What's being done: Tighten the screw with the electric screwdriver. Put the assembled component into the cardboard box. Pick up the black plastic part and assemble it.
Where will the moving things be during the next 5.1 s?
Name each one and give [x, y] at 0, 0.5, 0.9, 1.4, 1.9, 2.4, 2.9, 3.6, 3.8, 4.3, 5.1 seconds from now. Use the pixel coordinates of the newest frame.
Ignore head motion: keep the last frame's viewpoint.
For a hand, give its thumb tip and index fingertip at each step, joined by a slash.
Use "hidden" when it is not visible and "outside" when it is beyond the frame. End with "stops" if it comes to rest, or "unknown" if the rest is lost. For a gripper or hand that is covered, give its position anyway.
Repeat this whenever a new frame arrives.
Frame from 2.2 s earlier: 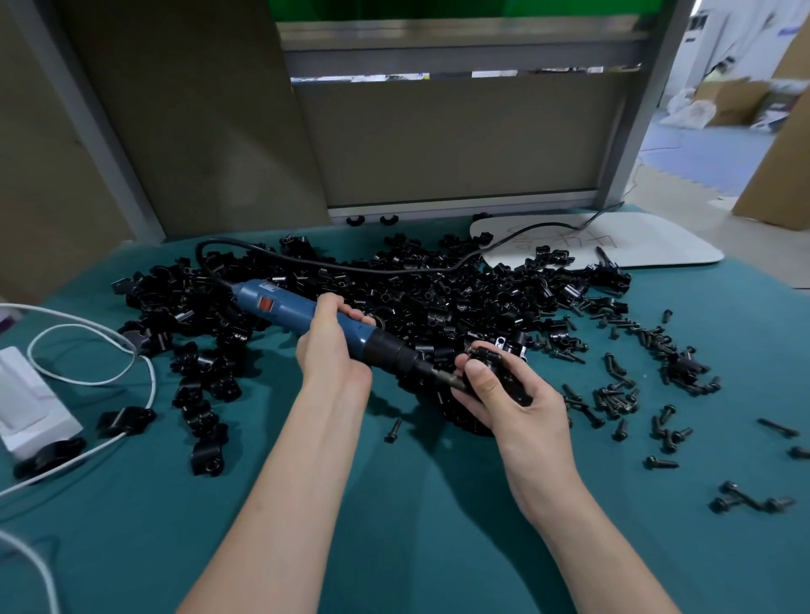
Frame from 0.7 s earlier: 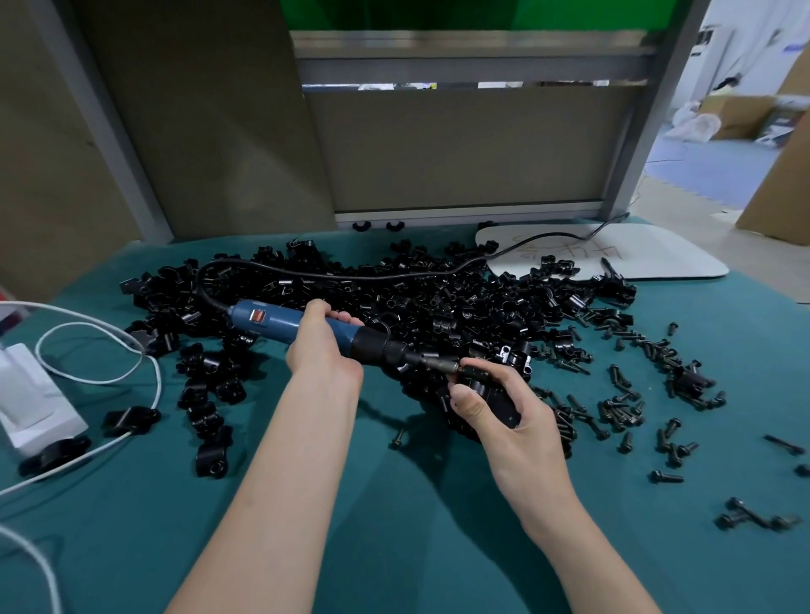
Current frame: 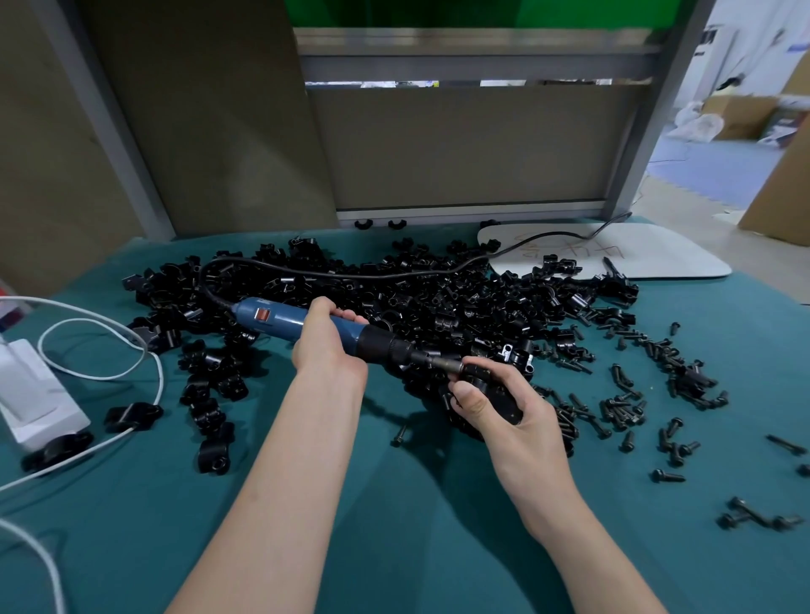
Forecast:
blue electric screwdriver: [342, 334] [345, 338] [343, 343] [322, 359] [324, 371] stops
assembled black clamp: [491, 391] [491, 395] [489, 397] [475, 406] [479, 455] outside hidden hidden hidden hidden hidden
black plastic clamp half: hidden hidden hidden hidden hidden hidden hidden hidden [221, 363] [248, 378] [195, 365]
left hand: [349, 307]/[337, 313] [351, 314]/[339, 318] [350, 317]/[336, 321] [314, 319]/[311, 327] [419, 406]/[418, 389] outside/[715, 585] outside [278, 410]/[207, 381] [273, 374]/[224, 342] [268, 381]/[248, 381] [195, 343]/[217, 367]
right hand: [462, 382]/[461, 357] [456, 394]/[459, 366] [455, 397]/[455, 368] [497, 369]/[461, 371] [507, 389]/[465, 397] [789, 561]/[703, 531] outside [452, 380]/[480, 341] [451, 373]/[464, 351] [452, 377]/[451, 362] [200, 288]/[207, 262]

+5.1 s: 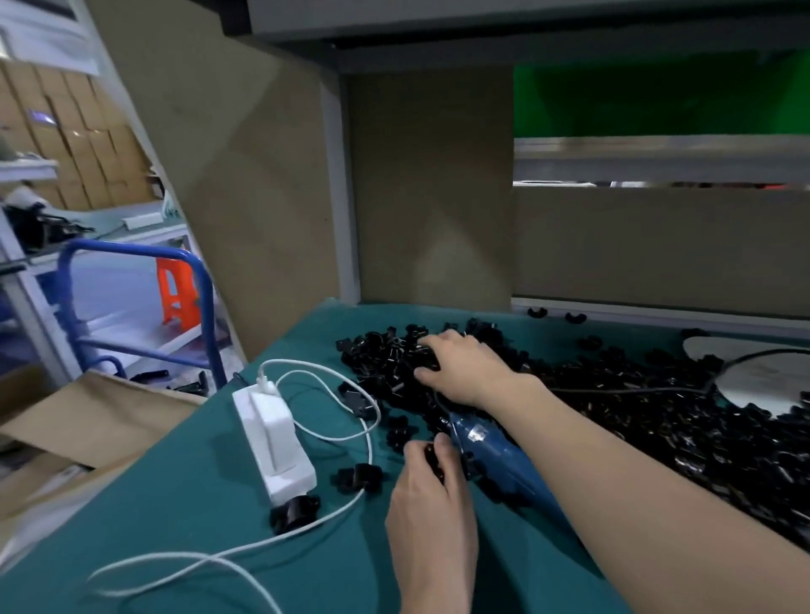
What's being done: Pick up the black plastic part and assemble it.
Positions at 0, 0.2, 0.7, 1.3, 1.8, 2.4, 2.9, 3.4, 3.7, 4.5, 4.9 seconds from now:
black plastic clamp half: [433, 460] [433, 458] [433, 459] [488, 477] [585, 520] [719, 578] [738, 587] [733, 609] [773, 613] outside outside
black plastic clamp half: hidden hidden [486, 352] outside [802, 582] outside outside outside [796, 611] outside [806, 604]
left hand: [438, 437]/[445, 464] [436, 436]/[441, 458] [441, 437]/[446, 464] [521, 474]/[499, 452] [610, 505]/[623, 499] [700, 574]/[670, 540] [731, 601]/[722, 558] outside/[716, 577] outside/[743, 566] outside/[786, 590] outside/[774, 595]
right hand: [417, 368]/[419, 341] [425, 378]/[426, 366] [490, 371]/[490, 353] outside/[785, 540] outside/[770, 552] outside/[753, 566] outside/[745, 545] outside/[763, 572] outside/[761, 563] outside/[757, 568] outside/[752, 548]

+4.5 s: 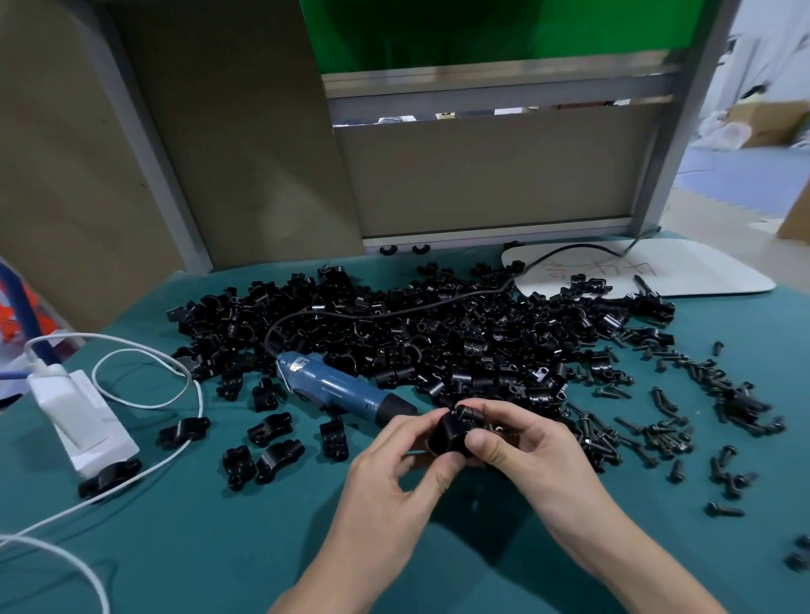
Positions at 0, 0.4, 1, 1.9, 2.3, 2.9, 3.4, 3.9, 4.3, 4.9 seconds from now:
black plastic clamp half: [444, 434] [448, 423] [550, 377] [688, 401] [673, 404] [603, 440] [555, 460] [559, 449] [672, 400] [708, 404]
black plastic clamp half: [467, 423] [464, 413] [566, 372] [704, 397] [689, 400] [624, 437] [583, 462] [587, 451] [686, 394] [723, 400]
left hand: [463, 453]/[463, 409] [459, 459]/[457, 415] [492, 443]/[478, 392] [576, 415]/[577, 393] [580, 424]/[587, 398] [520, 410]/[531, 394] [510, 454]/[508, 429] [500, 444]/[496, 428] [446, 336]/[425, 307] [611, 427]/[607, 416]
right hand: [466, 435]/[454, 401] [466, 426]/[446, 387] [572, 367]/[544, 351] [721, 389]/[684, 379] [705, 394]/[666, 382] [607, 427]/[580, 401] [549, 455]/[522, 427] [553, 448]/[538, 421] [703, 389]/[673, 375] [737, 386]/[713, 382]

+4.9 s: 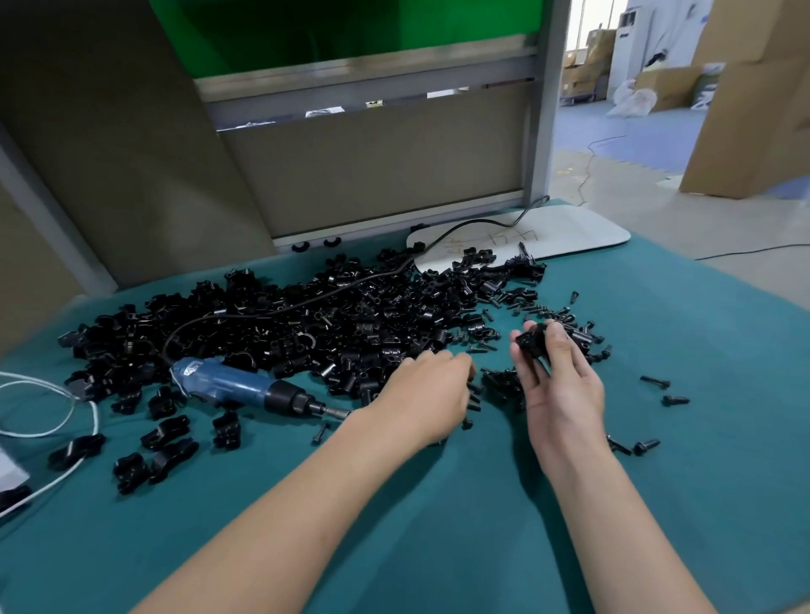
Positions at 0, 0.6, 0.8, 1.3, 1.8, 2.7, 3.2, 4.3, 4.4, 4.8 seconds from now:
black plastic clamp half: [533, 343] [555, 343] [559, 343] [558, 344] [507, 344] [390, 412] [382, 421] stops
black plastic clamp half: [543, 338] [564, 339] [568, 339] [567, 340] [516, 339] [410, 412] [403, 420] stops
dark metal screw: hidden hidden hidden hidden [455, 342] [362, 403] [361, 406] stops
left hand: [463, 376]/[468, 368] [508, 379]/[497, 373] [470, 352]/[470, 355] [491, 370]/[488, 368] [446, 339]/[456, 342] [356, 413]/[352, 402] [352, 407]/[354, 405] [360, 414]/[363, 423] [362, 418]/[363, 418] [348, 404]/[360, 424]
right hand: [550, 325]/[536, 325] [573, 328]/[563, 328] [579, 330]/[567, 329] [579, 330]/[568, 330] [519, 327]/[507, 323] [376, 412]/[368, 395] [366, 423]/[360, 400] [365, 434]/[355, 409] stops

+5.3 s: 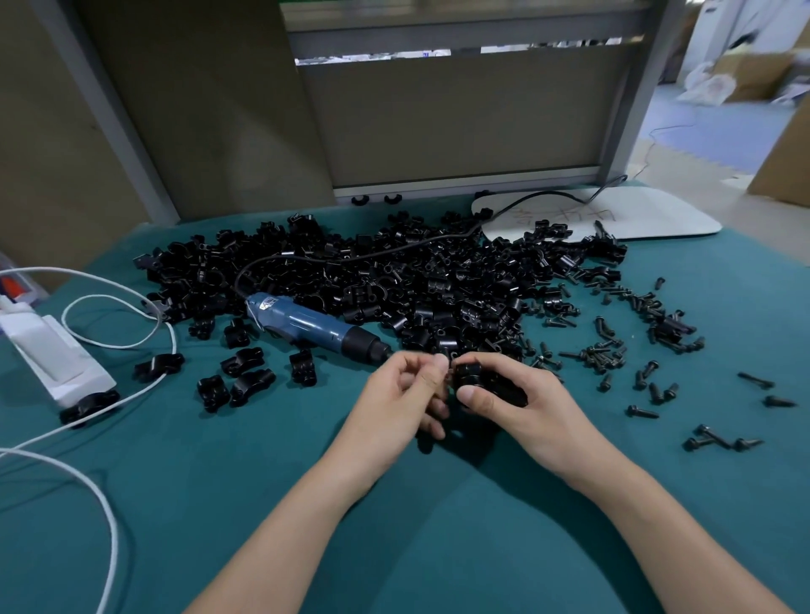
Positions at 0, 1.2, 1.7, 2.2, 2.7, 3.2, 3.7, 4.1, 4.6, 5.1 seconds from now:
black plastic clamp half: [478, 384] [479, 385] [478, 387] [708, 315] outside [795, 374] [466, 344] [456, 355] [457, 358] [453, 361]
black plastic clamp half: [501, 386] [500, 390] [499, 390] [725, 309] outside outside [480, 338] [468, 348] [469, 351] [468, 356]
dark metal screw: [452, 367] [449, 371] [450, 375] [730, 282] outside [806, 343] [465, 317] [449, 329] [449, 330] [439, 337]
dark metal screw: hidden hidden hidden hidden hidden [565, 344] [430, 353] [434, 362] [430, 357] [430, 374]
left hand: [443, 360]/[445, 374] [441, 358]/[451, 396] [447, 384]/[450, 379] [606, 379]/[608, 373] [714, 419]/[698, 412] [552, 343]/[569, 341] [422, 360]/[423, 348] [439, 364]/[443, 355] [441, 358]/[437, 348] [431, 355]/[429, 371]
right hand: [461, 390]/[450, 364] [457, 393]/[449, 367] [461, 389]/[451, 373] [743, 306]/[698, 289] outside outside/[792, 346] [472, 323]/[453, 319] [457, 330]/[440, 324] [455, 333]/[438, 326] [448, 343]/[431, 336]

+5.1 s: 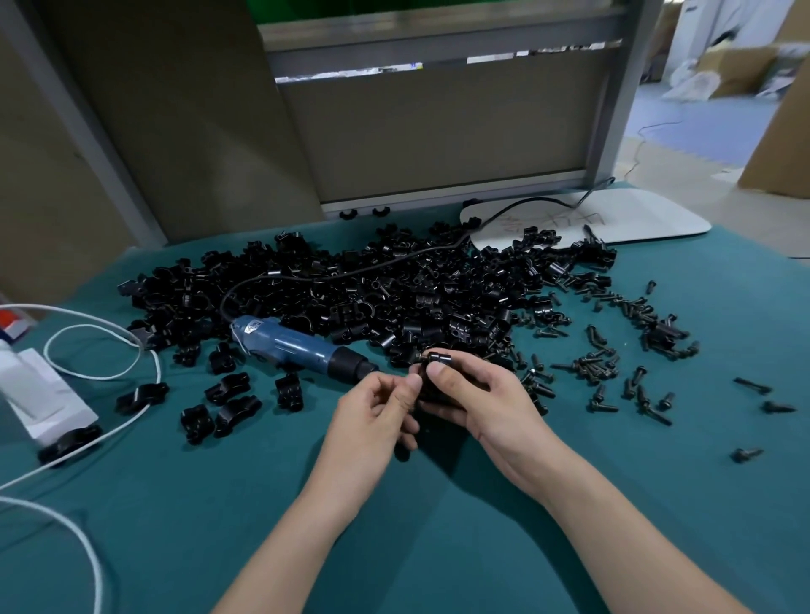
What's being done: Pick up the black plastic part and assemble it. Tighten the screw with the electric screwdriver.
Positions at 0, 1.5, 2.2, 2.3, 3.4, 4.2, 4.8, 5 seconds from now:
blue electric screwdriver: [313, 353] [313, 353] [313, 353] [313, 353] [313, 354] [340, 224] [357, 272] [359, 278]
black plastic clamp half: [439, 381] [435, 380] [438, 379] [438, 379] [440, 383] [493, 339] stops
black plastic clamp half: [454, 375] [450, 372] [453, 371] [453, 370] [456, 378] [503, 331] stops
left hand: [416, 376]/[416, 391] [408, 376]/[416, 403] [419, 394]/[423, 388] [420, 389]/[421, 382] [311, 344]/[308, 362] [370, 195]/[359, 197] [362, 231]/[355, 234] [366, 236]/[358, 251]
right hand: [433, 363]/[417, 355] [433, 364]/[418, 354] [434, 364]/[419, 352] [432, 364]/[419, 351] [432, 367]/[419, 348] [503, 324]/[481, 316] [493, 331]/[480, 320] [496, 329]/[482, 320]

